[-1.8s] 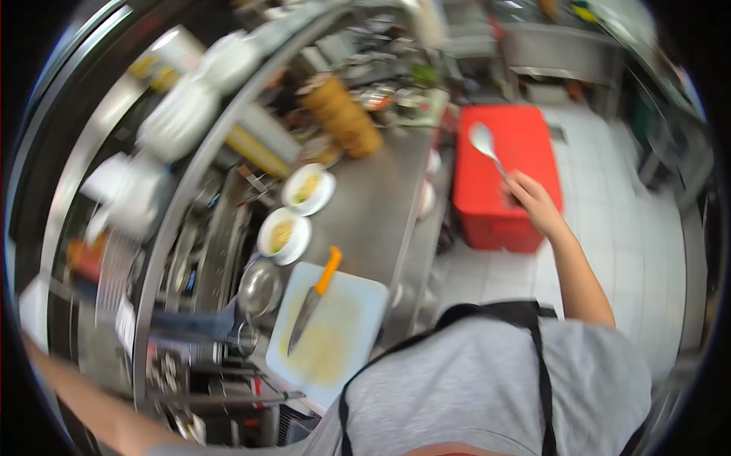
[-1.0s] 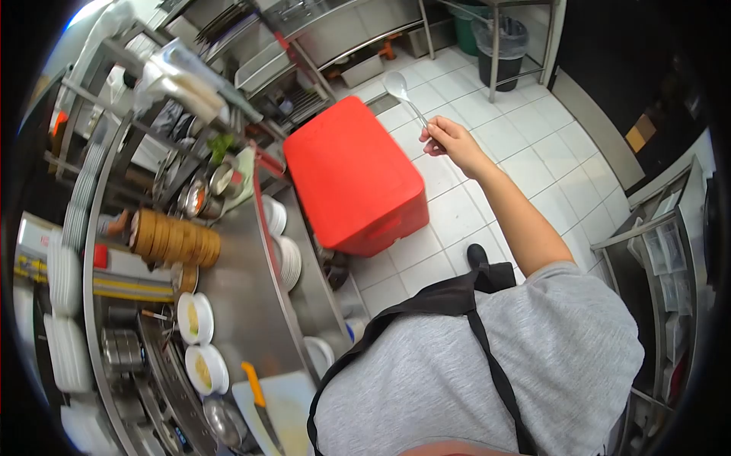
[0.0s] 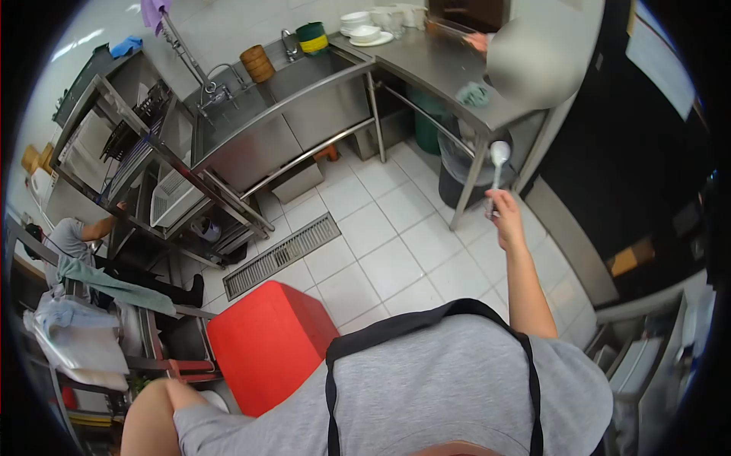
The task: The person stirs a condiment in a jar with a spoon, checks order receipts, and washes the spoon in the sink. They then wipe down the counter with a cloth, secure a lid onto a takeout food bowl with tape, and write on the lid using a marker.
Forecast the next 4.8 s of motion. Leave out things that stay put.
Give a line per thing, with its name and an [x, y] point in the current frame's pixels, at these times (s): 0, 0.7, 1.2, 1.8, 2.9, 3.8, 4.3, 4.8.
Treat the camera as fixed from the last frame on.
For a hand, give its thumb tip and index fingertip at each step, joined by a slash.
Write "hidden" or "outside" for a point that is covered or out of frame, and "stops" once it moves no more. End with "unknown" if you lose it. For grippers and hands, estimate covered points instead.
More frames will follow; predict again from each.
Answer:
metal spoon: [497, 177] [330, 66] [293, 68] [275, 72] [307, 70] [297, 75] [304, 74] [306, 74]
right hand: [494, 193]/[488, 195] [335, 71]/[333, 75] [304, 65]/[305, 63] [291, 47]/[291, 44] [308, 68]/[308, 71] stops

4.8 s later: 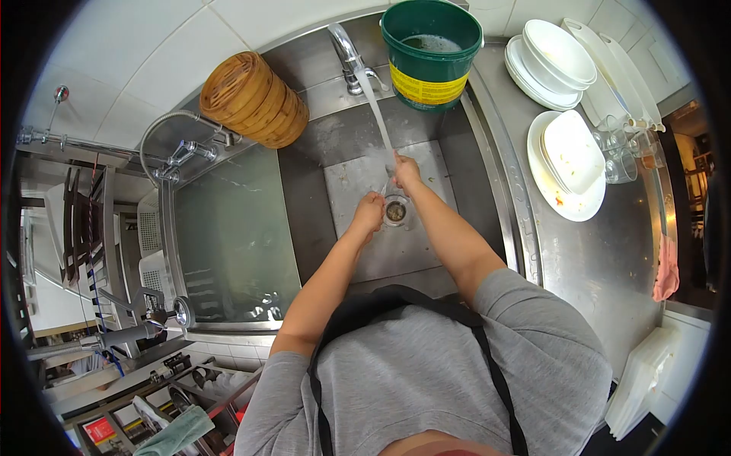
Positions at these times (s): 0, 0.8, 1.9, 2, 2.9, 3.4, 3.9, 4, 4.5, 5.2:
metal spoon: [385, 187] [392, 165] [384, 182] [386, 184] [391, 206] [395, 226] outside outside outside outside
left hand: [383, 196]/[383, 202] [386, 185]/[388, 187] [377, 197]/[369, 205] [376, 199]/[369, 209] [350, 242]/[350, 254] [384, 235]/[386, 255] outside outside [462, 445]/[465, 439] outside
right hand: [387, 156]/[388, 161] [388, 157]/[385, 163] [389, 156]/[397, 157] [388, 127]/[395, 123] [413, 207]/[413, 198] [493, 349]/[493, 333] outside outside outside outside

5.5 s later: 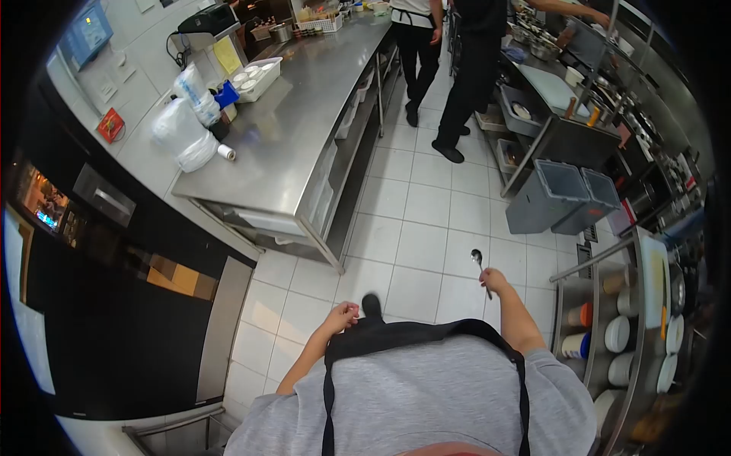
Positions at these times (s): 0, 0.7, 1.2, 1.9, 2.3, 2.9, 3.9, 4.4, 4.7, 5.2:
metal spoon: [482, 271] [469, 157] [457, 108] [423, 61] [389, 8] [355, 10] [328, 15] stops
green cleaning cloth: hidden [379, 13] [379, 13] [379, 13] [379, 13] [379, 13] [378, 12] [398, 16] [366, 16] [349, 17]
left hand: [357, 309]/[357, 307] [307, 86]/[301, 84] [323, 64]/[322, 73] [330, 39]/[321, 44] [344, 38]/[338, 42] stops
right hand: [481, 276]/[479, 280] [476, 213]/[475, 216] [453, 103]/[454, 104] [421, 55]/[421, 57] [391, 11]/[389, 6] [361, 0]/[361, 0] [376, 15]/[376, 15] [395, 15]/[394, 14] [364, 17]/[363, 17] [351, 22]/[347, 21]

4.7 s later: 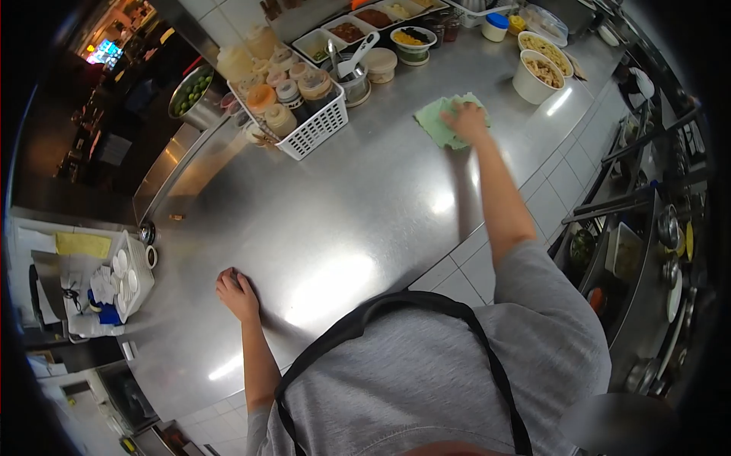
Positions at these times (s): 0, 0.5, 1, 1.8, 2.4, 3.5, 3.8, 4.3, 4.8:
green cleaning cloth: [449, 120] [394, 93] [383, 284] [207, 335] [156, 347] [189, 392] [186, 391] [196, 348] [227, 358]
small brown utensil: [177, 217] [177, 217] [177, 217] [177, 217] [177, 225] [292, 98] hidden hidden hidden
left hand: [238, 276]/[230, 270] [238, 276]/[229, 270] [234, 280]/[223, 273] [215, 339]/[203, 326] [157, 348]/[152, 353] [190, 400]/[183, 402] [186, 393]/[179, 387] [195, 345]/[186, 334] [229, 338]/[216, 330]
right hand: [446, 113]/[454, 100] [398, 108]/[390, 97] [418, 284]/[405, 282] [171, 230]/[160, 226] [177, 233]/[172, 229] [281, 119]/[283, 111] [299, 145]/[292, 121] [524, 109]/[542, 96] [540, 98]/[546, 91]

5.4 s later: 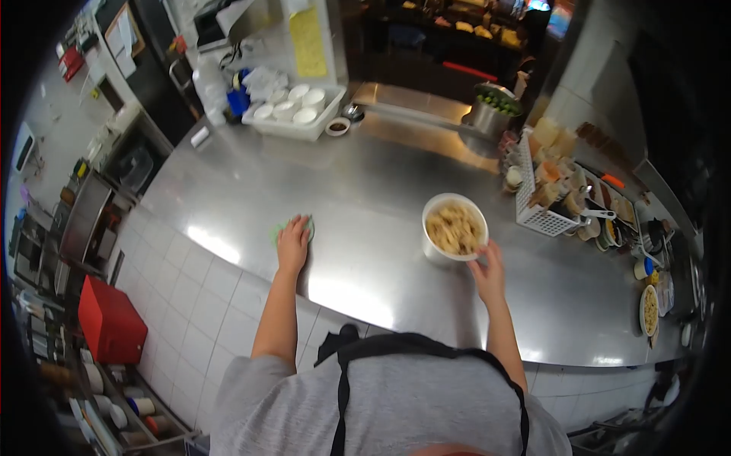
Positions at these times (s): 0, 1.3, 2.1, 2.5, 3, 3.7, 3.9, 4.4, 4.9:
green cleaning cloth: [290, 233] [225, 212] stops
white takeout bowl of fried food: [453, 229] [368, 204] stops
clear round plastic lid: hidden hidden hidden hidden [279, 277] [298, 180] [272, 174] [259, 163] [264, 160]
left hand: [307, 230]/[305, 217] [254, 318]/[258, 311] [195, 306]/[199, 303] [201, 305]/[206, 302] [242, 231]/[261, 232] [295, 163]/[296, 154] [269, 165]/[268, 152] [257, 155]/[265, 151] [259, 151]/[268, 148]
right hand: [473, 259]/[479, 248] [323, 287]/[321, 287] [316, 279]/[321, 280] [315, 286]/[320, 286] [305, 266]/[314, 260] [325, 161]/[343, 163] [294, 156]/[313, 156] [289, 156]/[295, 152] [294, 156]/[300, 151]

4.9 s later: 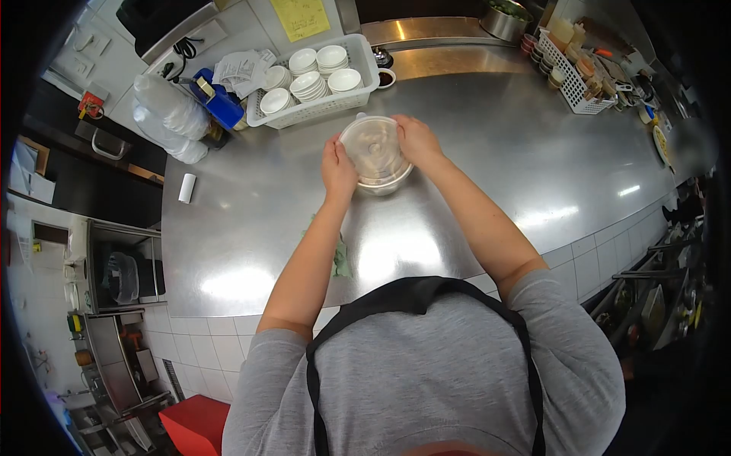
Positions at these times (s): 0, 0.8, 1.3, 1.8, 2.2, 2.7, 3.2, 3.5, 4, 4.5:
white takeout bowl of fried food: [380, 166] [358, 161] [319, 181] [305, 187] [305, 187] [305, 187] [323, 179] [327, 177] [338, 149] [338, 149]
clear round plastic lid: [372, 149] [355, 152] [316, 178] [305, 185] [305, 185] [305, 185] [323, 177] [327, 174] [339, 145] [339, 145]
strip of clear tape: hidden hidden hidden [198, 98] [180, 140] [246, 150] [316, 176] [322, 173] [339, 145] [339, 145]
black marker: hidden hidden [185, 81] [185, 81] [185, 81] [185, 81] [185, 81] [185, 81] [188, 78] [198, 111]
left hand: [337, 143]/[339, 136] [343, 121]/[354, 121] [282, 139]/[292, 139] [203, 116]/[214, 111] [201, 99]/[218, 101] [220, 123]/[223, 123] [292, 168]/[295, 165] [303, 163]/[308, 159] [195, 75]/[186, 71] [207, 122]/[208, 101]
right hand: [399, 127]/[394, 119] [364, 120]/[366, 128] [314, 143]/[317, 141] [203, 96]/[211, 98] [218, 165]/[227, 170] [311, 186]/[322, 188] [356, 191]/[357, 187] [363, 183]/[362, 169] [399, 159]/[400, 153] [319, 161]/[322, 136]

